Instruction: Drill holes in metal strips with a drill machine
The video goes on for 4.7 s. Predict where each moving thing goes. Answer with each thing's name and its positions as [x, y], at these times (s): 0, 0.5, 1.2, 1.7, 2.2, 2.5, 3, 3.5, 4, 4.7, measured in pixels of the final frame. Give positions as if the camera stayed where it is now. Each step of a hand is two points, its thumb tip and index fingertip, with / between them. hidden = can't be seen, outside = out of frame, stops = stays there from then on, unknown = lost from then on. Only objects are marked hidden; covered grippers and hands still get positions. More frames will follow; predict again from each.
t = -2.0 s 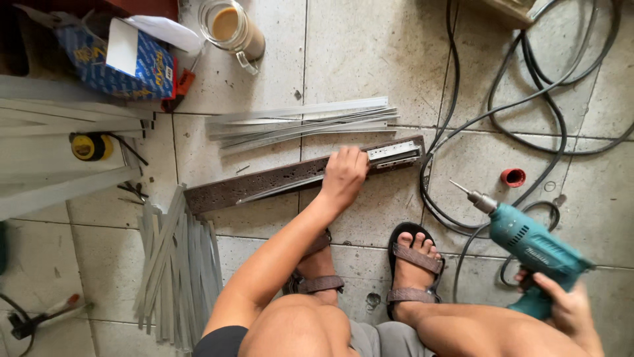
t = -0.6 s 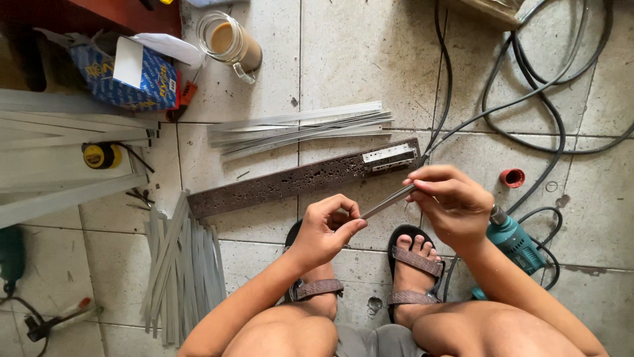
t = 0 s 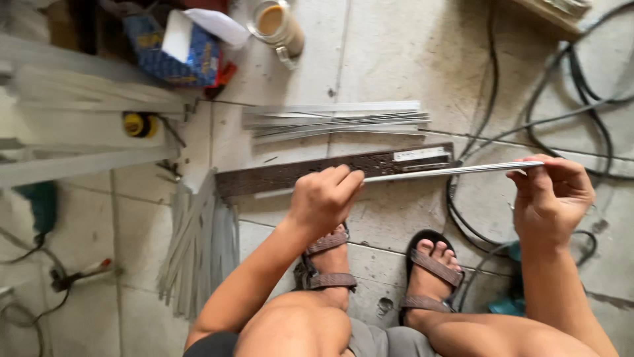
thin bunch of metal strips: [396, 178] [331, 121] hidden hidden hidden hidden hidden hidden hidden hidden
thin bunch of metal strips: hidden hidden hidden hidden hidden [191, 229] [216, 202] [392, 221] [395, 217] [428, 213]
left hand: [360, 178]/[354, 181] [309, 125]/[306, 124] [196, 220]/[180, 216] [204, 222]/[193, 219] [190, 221]/[188, 218] [189, 216]/[191, 211] [225, 203]/[222, 199] [392, 239]/[384, 245] [396, 229]/[393, 241] [196, 219]/[194, 215]
right hand: [531, 164]/[540, 165] [460, 195]/[456, 186] [454, 209]/[449, 203] [448, 211]/[444, 205] [451, 212]/[445, 206] [452, 209]/[447, 203] [447, 207]/[442, 200] [403, 222]/[404, 221] [407, 211]/[398, 196] [468, 190]/[465, 186]

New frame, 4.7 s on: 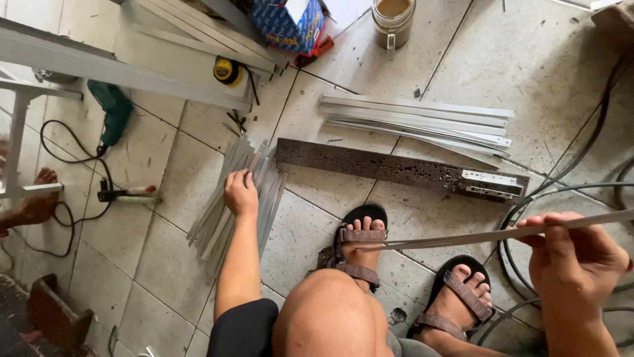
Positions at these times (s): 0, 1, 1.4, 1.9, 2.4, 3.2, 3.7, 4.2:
thin bunch of metal strips: [495, 235] [489, 220] [483, 218] [479, 219] [477, 225] [423, 259] [409, 230] [448, 199]
left hand: [246, 174]/[245, 170] [488, 204]/[500, 212] [480, 212]/[495, 230] [474, 214]/[490, 238] [475, 222]/[476, 252] [480, 252]/[490, 249] [480, 235]/[485, 232] [378, 190]/[382, 180]
right hand: [550, 224]/[548, 219] [497, 215]/[500, 205] [499, 217]/[536, 194] [526, 214]/[552, 187] [503, 220]/[515, 198] [499, 238]/[504, 238] [507, 236]/[499, 224] [575, 225]/[572, 219]

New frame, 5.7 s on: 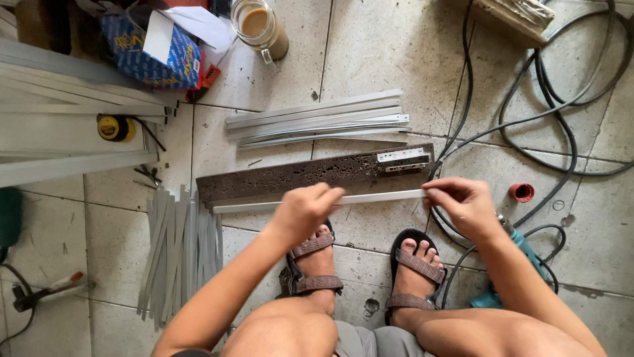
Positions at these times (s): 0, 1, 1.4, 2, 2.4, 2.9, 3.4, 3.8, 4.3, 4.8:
thin bunch of metal strips: [322, 201] [333, 187] [333, 179] [333, 172] [335, 172] [332, 174] [333, 174] [328, 176] [331, 174] [333, 174]
left hand: [336, 204]/[338, 195] [340, 190]/[339, 187] [340, 180]/[337, 180] [338, 174]/[336, 174] [340, 174]/[338, 173] [341, 175]/[339, 172] [352, 178]/[351, 167] [375, 168]/[374, 168] stops
right hand: [429, 191]/[426, 185] [430, 170]/[429, 163] [427, 160]/[427, 154] [446, 156]/[444, 149] [426, 161]/[419, 152] [418, 155]/[418, 157] [415, 154]/[417, 158] [414, 153]/[417, 157] [457, 176]/[459, 162] [518, 280]/[526, 276]

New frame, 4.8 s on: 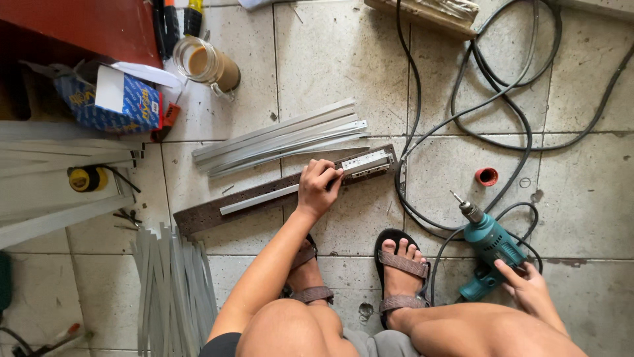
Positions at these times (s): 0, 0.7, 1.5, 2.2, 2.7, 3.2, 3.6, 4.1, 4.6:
teal electric drill: [493, 246] [512, 246] [437, 192] [445, 181] [412, 187] [390, 188] [389, 184] [384, 180] [383, 176]
right hand: [501, 261]/[510, 256] [515, 271]/[516, 264] [497, 230]/[488, 178] [509, 213]/[496, 162] [485, 219]/[456, 170] [477, 228]/[432, 187] [471, 219]/[430, 180] [469, 213]/[421, 175] [466, 215]/[422, 173]

